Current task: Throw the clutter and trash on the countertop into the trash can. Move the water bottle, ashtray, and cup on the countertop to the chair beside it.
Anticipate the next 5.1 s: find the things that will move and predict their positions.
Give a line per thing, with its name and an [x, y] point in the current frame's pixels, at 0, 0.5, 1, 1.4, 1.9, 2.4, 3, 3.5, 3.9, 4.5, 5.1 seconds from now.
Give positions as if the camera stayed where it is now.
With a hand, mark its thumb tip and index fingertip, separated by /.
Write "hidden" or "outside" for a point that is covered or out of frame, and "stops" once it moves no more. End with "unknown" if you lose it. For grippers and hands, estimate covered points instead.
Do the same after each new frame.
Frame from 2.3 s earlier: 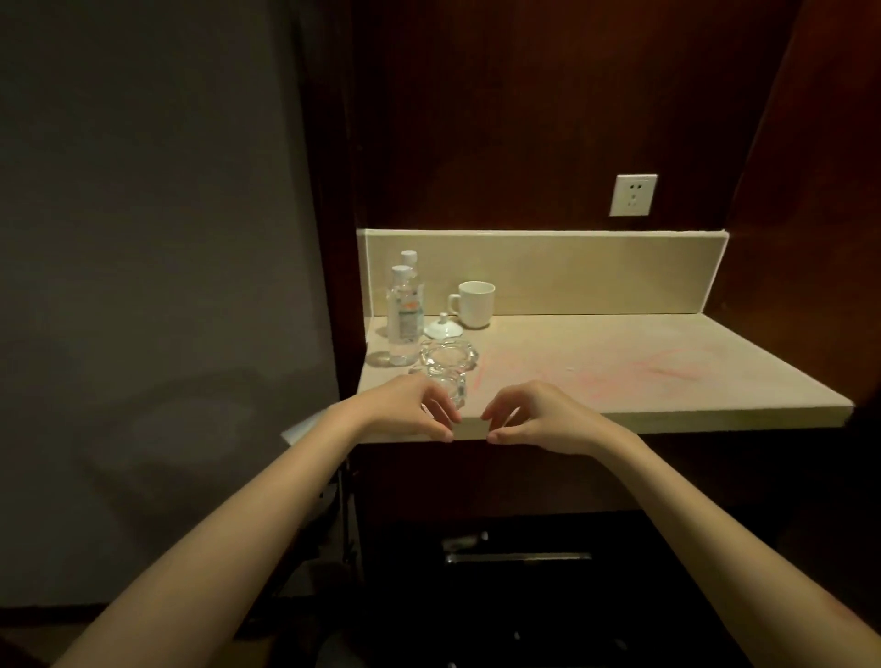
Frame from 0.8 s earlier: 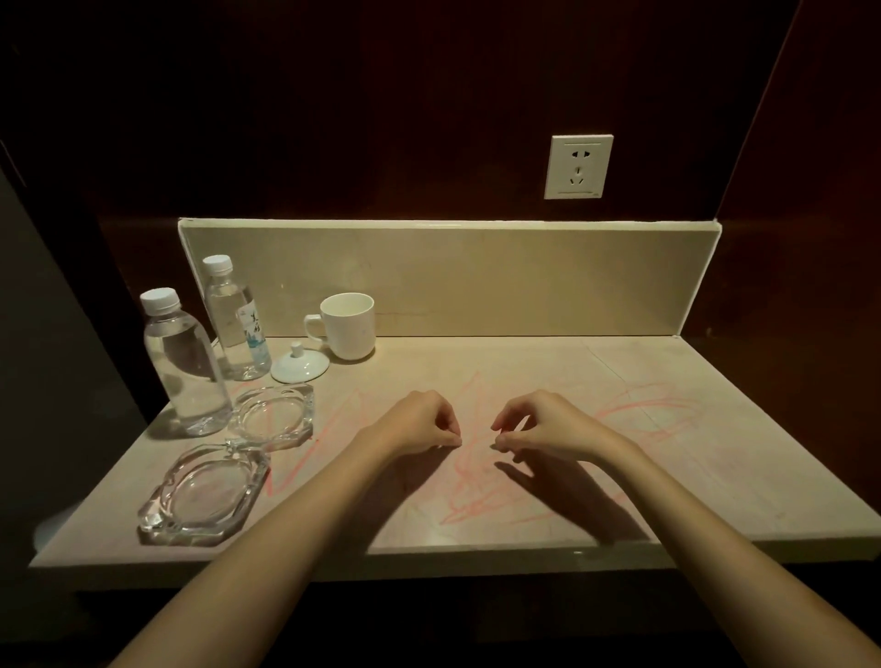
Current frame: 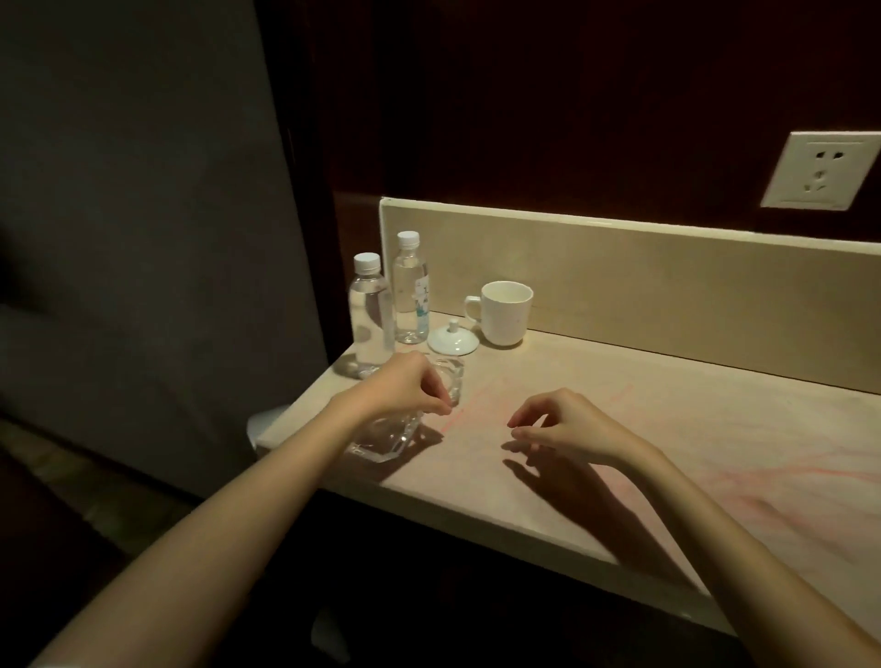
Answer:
clear water bottle with white cap: [370, 317] [370, 317] [370, 317] [370, 317] [370, 317] [370, 317] [371, 320] [372, 320] [370, 319] [348, 306] [291, 354]
clear water bottle with white cap: [410, 291] [410, 291] [410, 291] [410, 291] [410, 291] [410, 291] [410, 291] [409, 284] [412, 286] [390, 276] [331, 358]
left hand: [445, 410]/[446, 408] [262, 492]/[251, 498] outside/[162, 660] outside [183, 547]/[196, 539] [301, 389]/[309, 382] [383, 332]/[367, 299] [384, 332]/[374, 300] [383, 333]/[373, 308] [364, 313]/[365, 297] [314, 353]/[349, 326]
right hand: [508, 430]/[507, 429] [307, 467]/[310, 464] [177, 647]/[185, 642] outside [221, 570]/[228, 568] [354, 386]/[357, 384] [410, 343]/[411, 345] [396, 302]/[426, 277] [390, 302]/[423, 292] [385, 295]/[410, 278] [345, 370]/[376, 335]

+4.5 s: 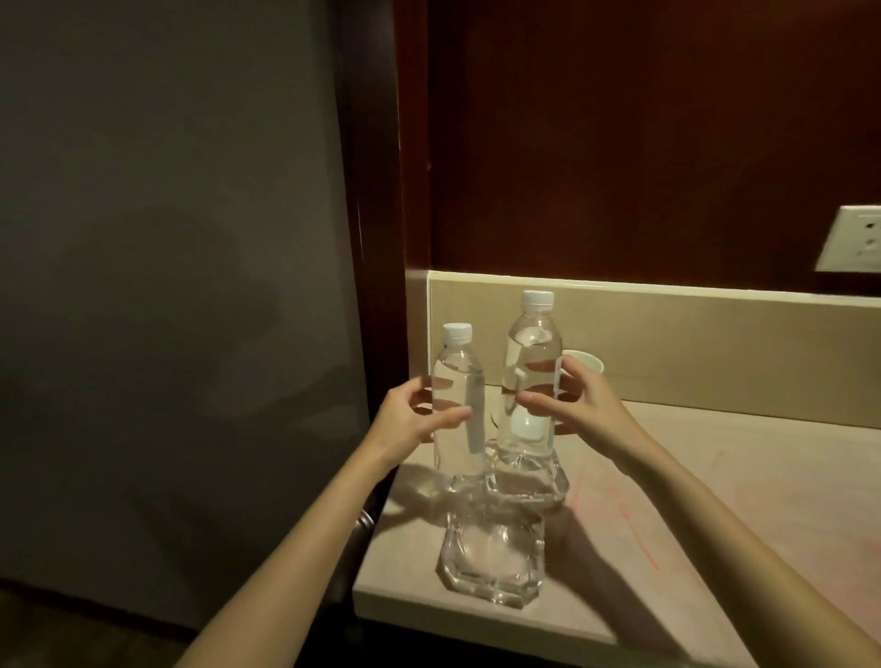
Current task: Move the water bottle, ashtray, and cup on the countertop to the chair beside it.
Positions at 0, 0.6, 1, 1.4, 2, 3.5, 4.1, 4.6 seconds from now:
clear water bottle with white cap: [458, 408] [501, 508] outside outside outside outside outside outside
clear water bottle with white cap: [531, 377] [605, 549] outside outside outside outside outside outside
left hand: [472, 412]/[457, 389] [510, 497]/[503, 443] [410, 652]/[407, 587] outside outside outside outside outside
right hand: [520, 397]/[525, 370] [571, 522]/[573, 463] outside/[480, 609] outside outside outside outside outside

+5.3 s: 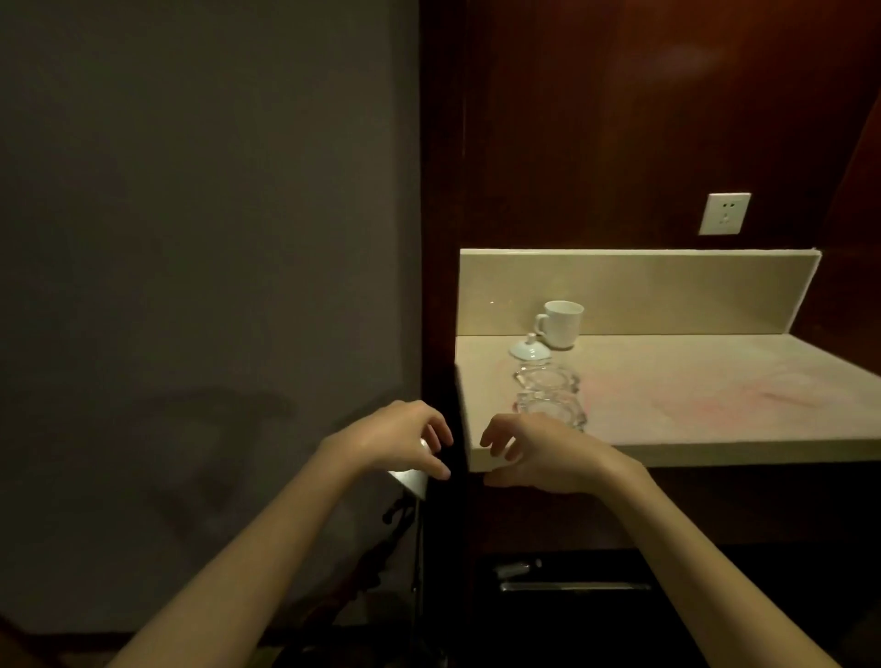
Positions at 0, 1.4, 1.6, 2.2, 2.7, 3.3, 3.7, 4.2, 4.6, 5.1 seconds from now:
square glass ashtray: [549, 408] [549, 408] [553, 412] [553, 389] [554, 365] [551, 368] [552, 364] [553, 366] [552, 367] [561, 364]
left hand: [459, 472]/[462, 440] [541, 396]/[521, 396] [538, 402]/[519, 404] [538, 381]/[519, 386] [537, 363]/[524, 371] [533, 365]/[518, 376] [532, 366]/[519, 375] [535, 365]/[516, 376] [536, 363]/[515, 380] [545, 360]/[531, 381]
right hand: [491, 476]/[485, 438] [581, 396]/[576, 384] [575, 393]/[583, 397] [575, 379]/[588, 386] [569, 355]/[583, 360] [564, 358]/[577, 363] [566, 357]/[577, 359] [565, 358]/[578, 364] [558, 360]/[577, 371] [567, 359]/[581, 371]

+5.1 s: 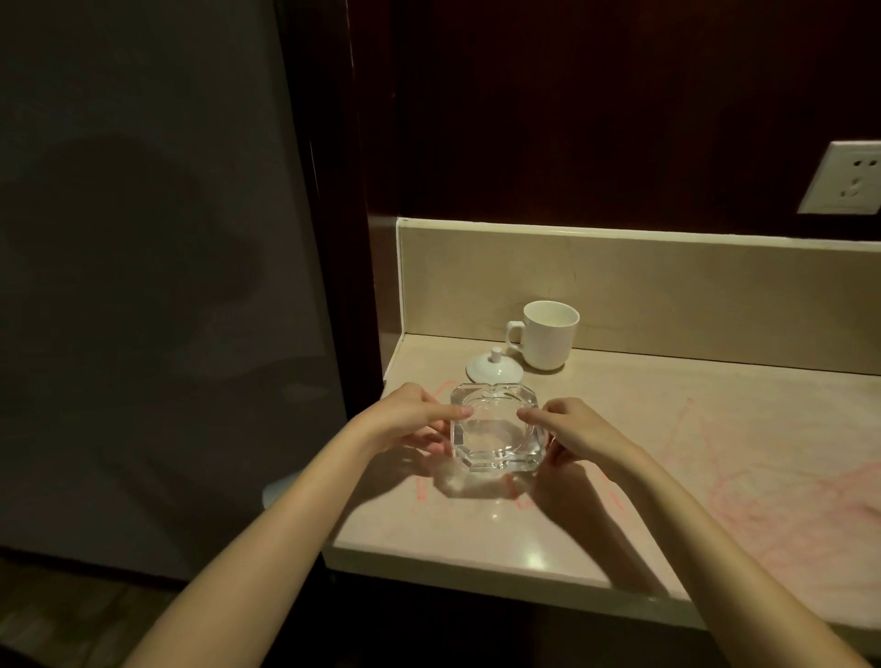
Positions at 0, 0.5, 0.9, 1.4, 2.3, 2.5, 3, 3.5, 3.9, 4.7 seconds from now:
square glass ashtray: [496, 423] [506, 531] outside outside outside outside outside outside outside outside
square glass ashtray: [496, 437] [503, 550] outside outside outside outside outside outside outside hidden
left hand: [474, 412]/[455, 436] [479, 512]/[465, 526] outside outside outside outside outside outside outside outside
right hand: [515, 410]/[536, 430] [539, 506]/[562, 538] outside outside outside outside outside outside outside outside

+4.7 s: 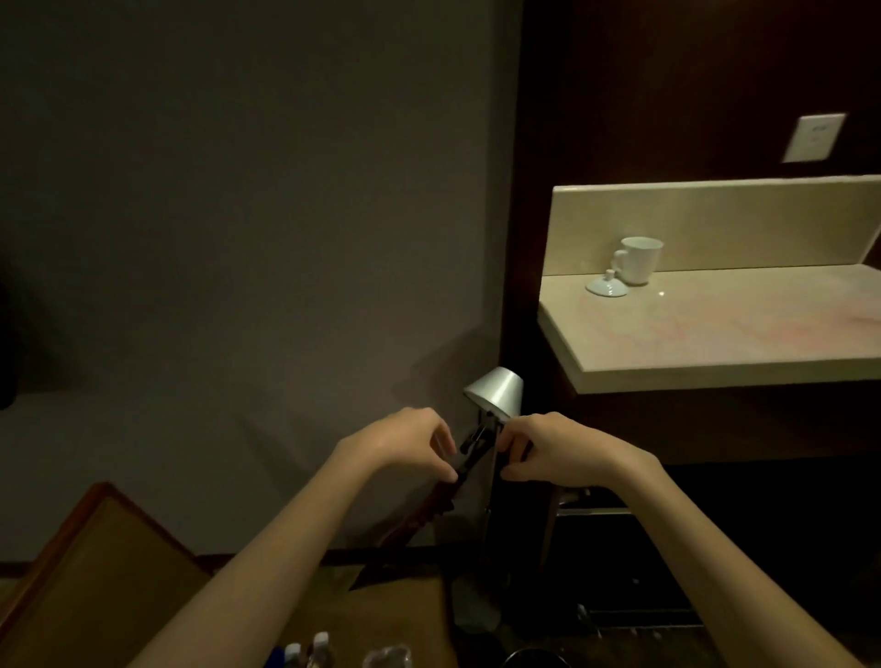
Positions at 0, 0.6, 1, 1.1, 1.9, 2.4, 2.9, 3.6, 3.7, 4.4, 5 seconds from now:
white ceramic cup lid: [607, 285] [607, 285] [607, 285] [607, 285] [607, 285] [610, 287] [609, 277] [668, 290] [680, 297] [686, 401] [462, 515]
white ceramic mug: [639, 260] [639, 260] [639, 260] [639, 260] [639, 260] [638, 257] [648, 255] [749, 276] [770, 283] [789, 383] [557, 504]
left hand: [462, 476]/[460, 455] [684, 393]/[668, 377] [742, 345]/[722, 337] [731, 332]/[711, 325] [621, 271]/[605, 266] [612, 279]/[611, 275] [611, 268]/[610, 266] [673, 281]/[675, 280] [685, 286]/[686, 285] [697, 390]/[689, 384] [465, 511]/[461, 495]
right hand: [502, 470]/[500, 450] [721, 400]/[706, 383] [789, 359]/[770, 347] [787, 347]/[769, 337] [680, 263]/[680, 261] [642, 255]/[647, 239] [647, 253]/[656, 234] [752, 276]/[750, 250] [773, 282]/[770, 256] [796, 395]/[775, 346] [535, 526]/[551, 461]

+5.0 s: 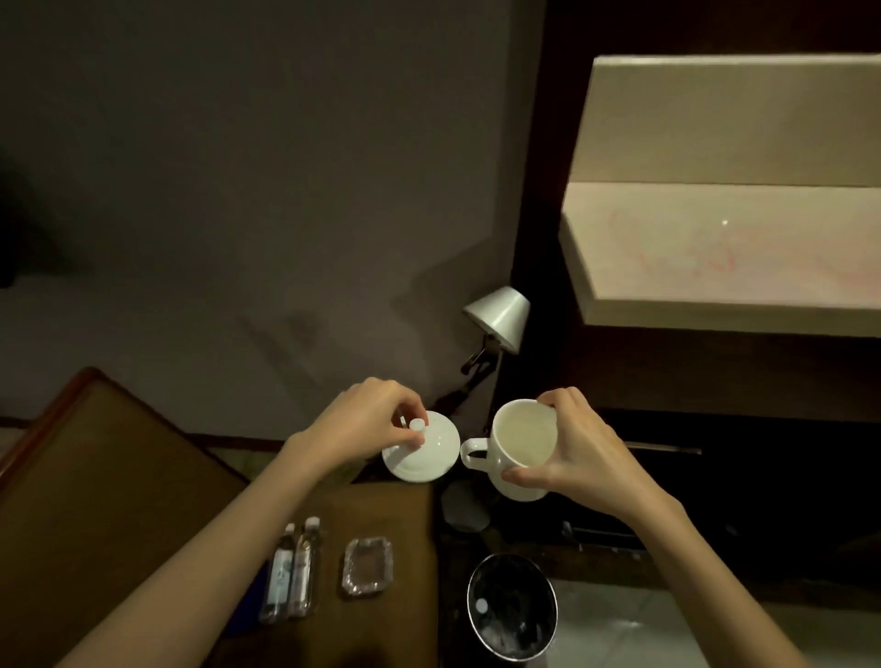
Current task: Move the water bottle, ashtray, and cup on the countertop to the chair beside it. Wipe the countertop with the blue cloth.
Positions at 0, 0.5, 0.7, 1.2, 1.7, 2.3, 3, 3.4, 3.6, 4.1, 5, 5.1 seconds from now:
white ceramic cup lid: [421, 446] [315, 561] [319, 591] [337, 631] [344, 634] [341, 635] [341, 635] [341, 635] [341, 635] [341, 635] hidden hidden
white ceramic mug: [523, 449] [383, 541] [379, 573] [379, 616] [378, 628] [379, 634] [379, 634] [379, 634] [379, 634] [379, 634] hidden hidden
blue cloth: [251, 599] [251, 599] [251, 599] [251, 599] [251, 599] [251, 599] [251, 599] [251, 580] [248, 575] [238, 499] [541, 392] [600, 389]
left hand: [420, 444]/[421, 426] [312, 552]/[316, 537] [317, 584]/[319, 570] [328, 628]/[335, 617] [336, 633]/[339, 615] [278, 599]/[270, 592] [244, 564]/[224, 569] [249, 589]/[226, 571] [243, 579]/[224, 563] [231, 502]/[229, 474] [537, 410]/[561, 353] [579, 409]/[612, 354]
right hand: [488, 472]/[524, 402] [356, 567]/[387, 509] [358, 597]/[382, 544] [372, 641]/[383, 586] [363, 650]/[380, 589] [328, 591]/[346, 550] [279, 564]/[305, 534] [281, 552]/[306, 528] [282, 543]/[306, 520] [282, 500]/[306, 468] [585, 400]/[566, 357] [642, 395]/[621, 355]

